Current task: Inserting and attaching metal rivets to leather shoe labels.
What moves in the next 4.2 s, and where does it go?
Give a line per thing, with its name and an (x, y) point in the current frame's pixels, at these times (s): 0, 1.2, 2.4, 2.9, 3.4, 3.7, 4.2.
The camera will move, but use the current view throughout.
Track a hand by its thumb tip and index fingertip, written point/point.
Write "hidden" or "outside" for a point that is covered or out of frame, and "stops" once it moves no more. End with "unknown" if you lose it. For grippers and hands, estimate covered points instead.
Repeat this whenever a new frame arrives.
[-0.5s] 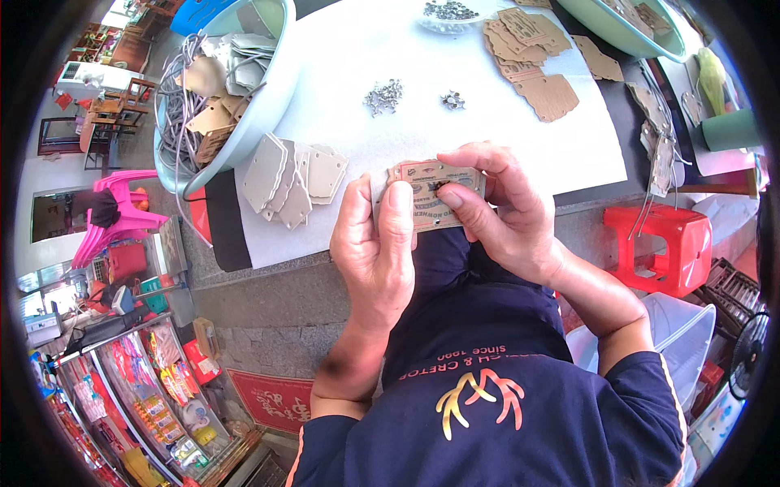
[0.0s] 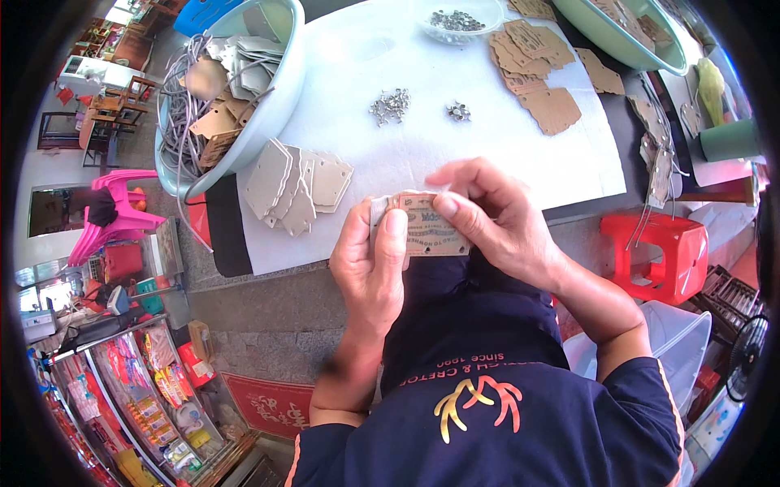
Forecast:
brown printed leather label with grey backing: (423, 225) (406, 227) (413, 227) (431, 230) (444, 234) stops
left hand: (388, 213)/(405, 206) (382, 213)/(396, 202) (382, 211)/(395, 201) (412, 212)/(418, 202) (431, 219)/(428, 214) stops
right hand: (444, 204)/(439, 189) (392, 115)/(393, 109) (425, 152)/(431, 143) (427, 188)/(423, 184) (447, 201)/(449, 198) (449, 199)/(449, 197) (455, 201)/(449, 201)

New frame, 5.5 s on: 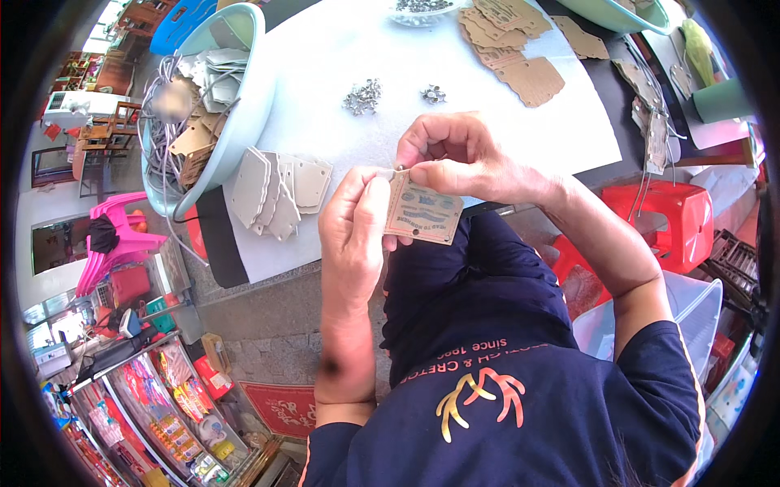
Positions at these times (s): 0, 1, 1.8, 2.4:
brown printed leather label with grey backing: (420, 207) (423, 192) (417, 183) (405, 178)
left hand: (369, 181)/(395, 179) (384, 163)/(390, 162) (390, 170)/(385, 155) (389, 175)/(376, 164)
right hand: (414, 177)/(404, 171) (410, 163)/(411, 158) (406, 149)/(399, 155) (398, 150)/(392, 163)

